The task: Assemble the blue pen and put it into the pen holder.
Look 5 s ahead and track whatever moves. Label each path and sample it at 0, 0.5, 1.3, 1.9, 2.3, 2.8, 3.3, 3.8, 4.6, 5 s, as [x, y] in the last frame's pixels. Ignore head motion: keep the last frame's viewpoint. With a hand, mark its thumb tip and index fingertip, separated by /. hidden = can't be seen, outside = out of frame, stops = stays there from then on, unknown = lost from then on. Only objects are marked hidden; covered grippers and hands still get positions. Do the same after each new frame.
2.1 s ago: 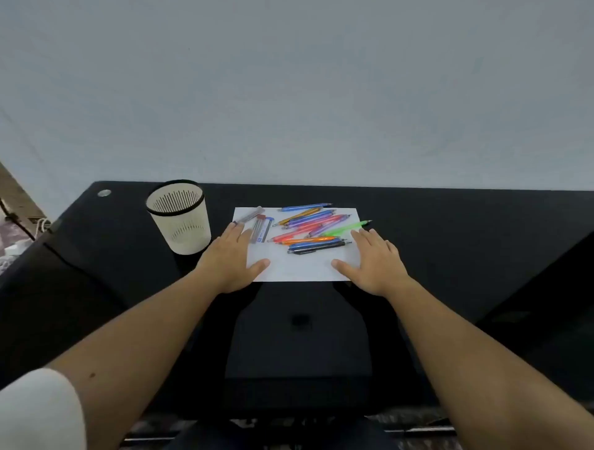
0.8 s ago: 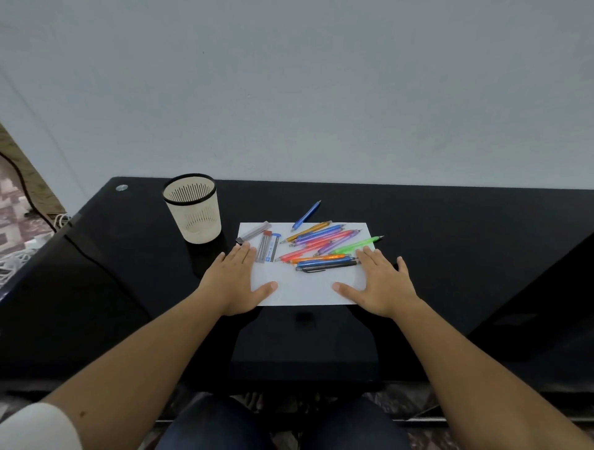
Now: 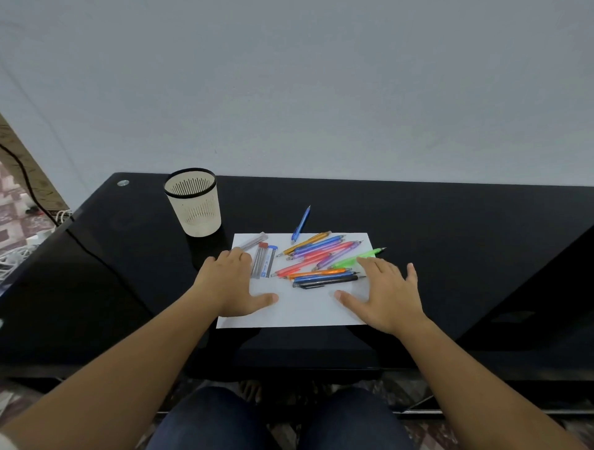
blue mechanical pen: [302, 224] [302, 224] [315, 232] [309, 252] [305, 255] [301, 259] [297, 262] [294, 260] [288, 259] [287, 261]
clear pen cap: hidden hidden hidden hidden hidden hidden hidden hidden [321, 260] [330, 271]
left hand: [277, 293]/[251, 261] [295, 243]/[288, 227] [300, 233]/[294, 224] [279, 265]/[281, 249] [266, 271]/[264, 253] [272, 258]/[269, 237] [289, 262]/[290, 247] [285, 263]/[289, 241] [277, 260]/[283, 243] [276, 263]/[282, 246]
right hand: [337, 288]/[357, 255] [332, 241]/[334, 228] [330, 234]/[332, 215] [329, 254]/[326, 237] [331, 239]/[332, 230] [323, 266]/[312, 236] [310, 274]/[297, 247] [315, 258]/[311, 245] [323, 260]/[320, 254] [332, 269]/[330, 266]

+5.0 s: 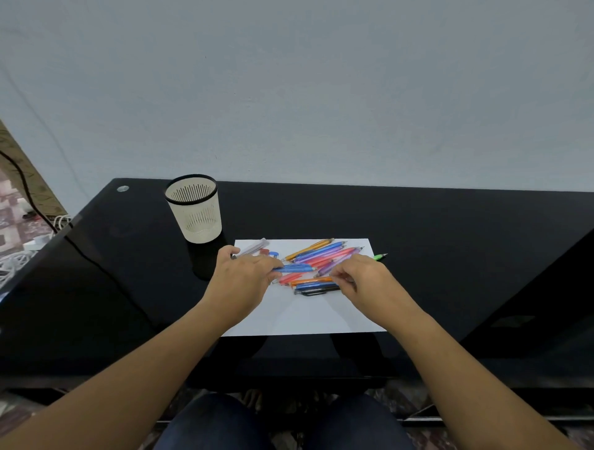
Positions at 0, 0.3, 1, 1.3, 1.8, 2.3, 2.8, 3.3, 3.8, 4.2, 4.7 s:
blue mechanical pen: [289, 268] [289, 271] [296, 280] [287, 277] [291, 287] [299, 298] [300, 309] stops
bunch of colorful pens: [320, 266] [320, 266] [320, 266] [320, 266] [320, 266] [320, 266] [323, 267] [321, 262] [319, 241] stops
clear lead case with blue cap: [273, 255] [273, 255] [273, 255] [273, 255] [273, 255] [273, 255] [273, 255] hidden hidden hidden [258, 265]
clear pen cap: [332, 277] [346, 293] [348, 300] [349, 303] [349, 303] [349, 303] [349, 303] [349, 303] [349, 303] [349, 303] hidden
small pen eraser plug: hidden hidden [323, 281] [337, 278] [358, 294] [355, 304] [355, 304] [355, 304] [355, 304] [355, 304] hidden
left hand: [278, 270]/[283, 252] [282, 273]/[285, 256] [291, 281]/[291, 264] [282, 277]/[282, 263] [289, 286]/[290, 272] [296, 296]/[301, 280] [305, 307]/[305, 293] [313, 285]/[310, 268] [309, 255]/[309, 243] [275, 255]/[279, 249] [259, 282]/[263, 268]
right hand: [334, 276]/[332, 273] [350, 299]/[345, 297] [324, 278]/[322, 272] [340, 275]/[340, 273] [358, 290]/[356, 282] [362, 292]/[352, 276] [340, 281]/[335, 270] [334, 280]/[333, 263] [333, 257]/[331, 243] [328, 262]/[325, 249] [316, 277]/[311, 267]

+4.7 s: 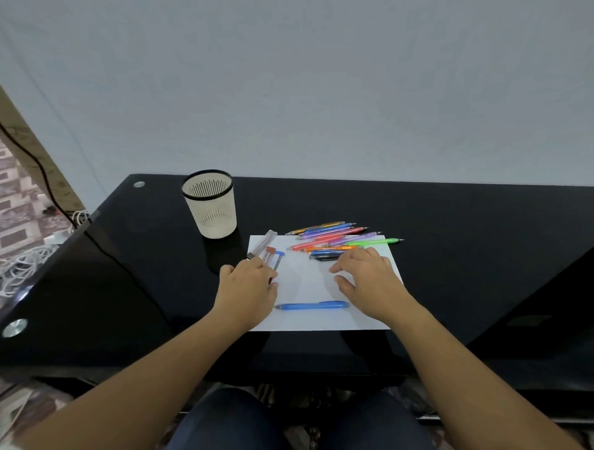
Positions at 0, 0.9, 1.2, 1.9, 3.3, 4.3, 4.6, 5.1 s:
clear lead case with blue cap: [277, 261] [294, 277] [314, 275] [323, 269] [317, 265] stops
left hand: [276, 277]/[279, 264] [290, 272]/[290, 261] [308, 271]/[310, 258] [308, 282]/[310, 261] [288, 283]/[299, 259] [285, 284]/[306, 246] [285, 283]/[302, 248] [286, 281]/[307, 242]

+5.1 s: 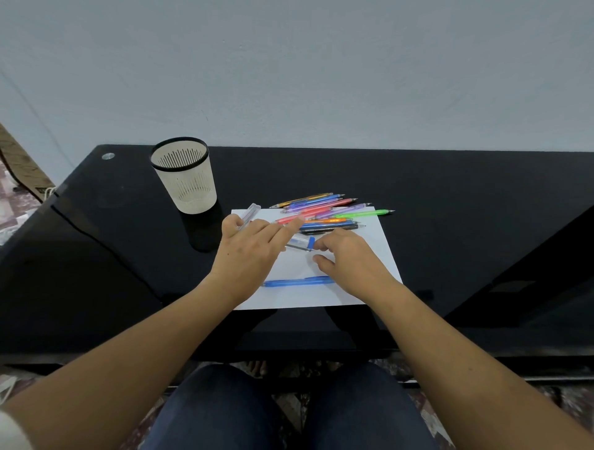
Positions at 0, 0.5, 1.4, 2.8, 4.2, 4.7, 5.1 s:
clear lead case with blue cap: [299, 241] [295, 239] [278, 241] [271, 249] [261, 217] [270, 224] [272, 236]
left hand: [269, 258]/[290, 215] [270, 258]/[279, 233] [262, 251]/[267, 231] [255, 247]/[263, 230] [263, 223]/[259, 190] [267, 227]/[266, 194] [260, 241]/[270, 214]
right hand: [312, 254]/[311, 240] [313, 250]/[311, 238] [331, 243]/[327, 236] [335, 240]/[334, 238] stops

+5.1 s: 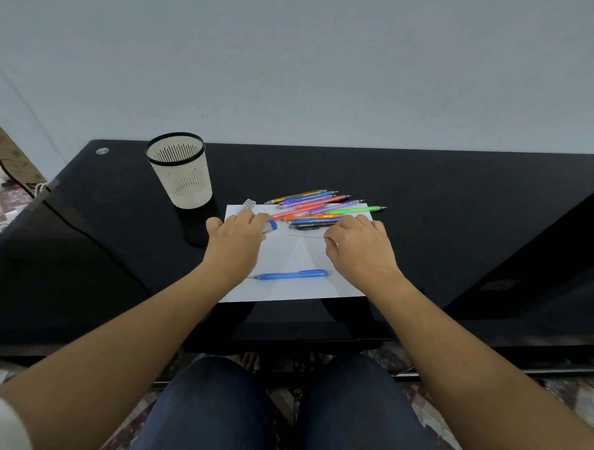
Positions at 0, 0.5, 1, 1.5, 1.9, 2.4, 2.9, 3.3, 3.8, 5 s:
blue mechanical pen: [291, 275] [291, 275] [291, 275] [304, 272] [277, 236] [274, 230] [276, 234] [276, 235] stops
clear lead case with blue cap: [267, 227] [265, 234] [261, 242] [258, 252] stops
thin pencil lead: [306, 237] [306, 237] [301, 243] [321, 241] [323, 232] [316, 236] [309, 239] stops
left hand: [255, 235]/[265, 209] [285, 233]/[288, 222] [285, 242]/[291, 230] [307, 273]/[303, 262] [269, 237]/[279, 223] [257, 239]/[276, 219] [264, 240]/[280, 219] [266, 240]/[282, 218] [269, 241]/[283, 221] [266, 243]/[280, 224]
right hand: [327, 233]/[327, 230] [325, 233]/[323, 229] [318, 250]/[318, 240] [335, 240]/[331, 230] [338, 232]/[334, 219] [330, 237]/[327, 226] [327, 240]/[323, 234] [329, 240]/[326, 236] [326, 242]/[323, 232] [322, 242]/[319, 233]

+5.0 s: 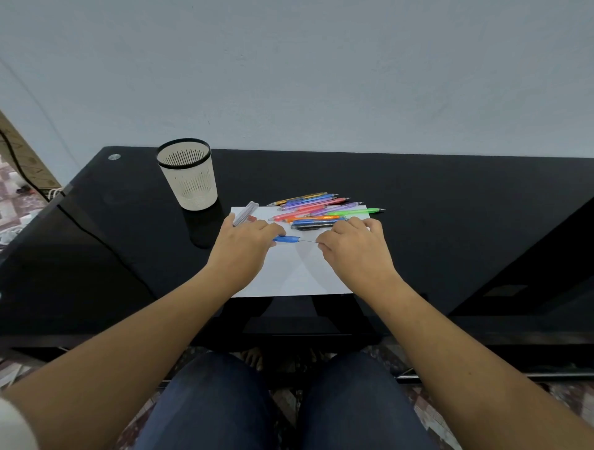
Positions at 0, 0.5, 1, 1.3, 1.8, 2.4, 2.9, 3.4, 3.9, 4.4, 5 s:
blue mechanical pen: [280, 238] [282, 237] [274, 228] [279, 236] [292, 245] [303, 252] [304, 253] [301, 255] [299, 252] [296, 235] [299, 233]
small pen eraser plug: [350, 267] [350, 267] [350, 267] [350, 267] [350, 267] [350, 267] [347, 258] [326, 255] [323, 253] [317, 235] [319, 232]
left hand: [269, 242]/[282, 224] [271, 242]/[283, 222] [275, 231]/[271, 216] [274, 238]/[279, 221] [289, 246]/[292, 231] [300, 253]/[304, 237] [302, 254]/[306, 239] [299, 253]/[303, 241] [294, 251]/[300, 236] [293, 233]/[298, 221] [295, 231]/[299, 222]
right hand: [321, 241]/[318, 233] [315, 245]/[323, 211] [341, 260]/[342, 237] [343, 260]/[344, 240] [349, 257]/[346, 252] [358, 264]/[353, 252] [352, 253]/[346, 245] [329, 250]/[325, 243] [324, 246]/[321, 242] [319, 228]/[317, 225] [320, 233]/[316, 220]

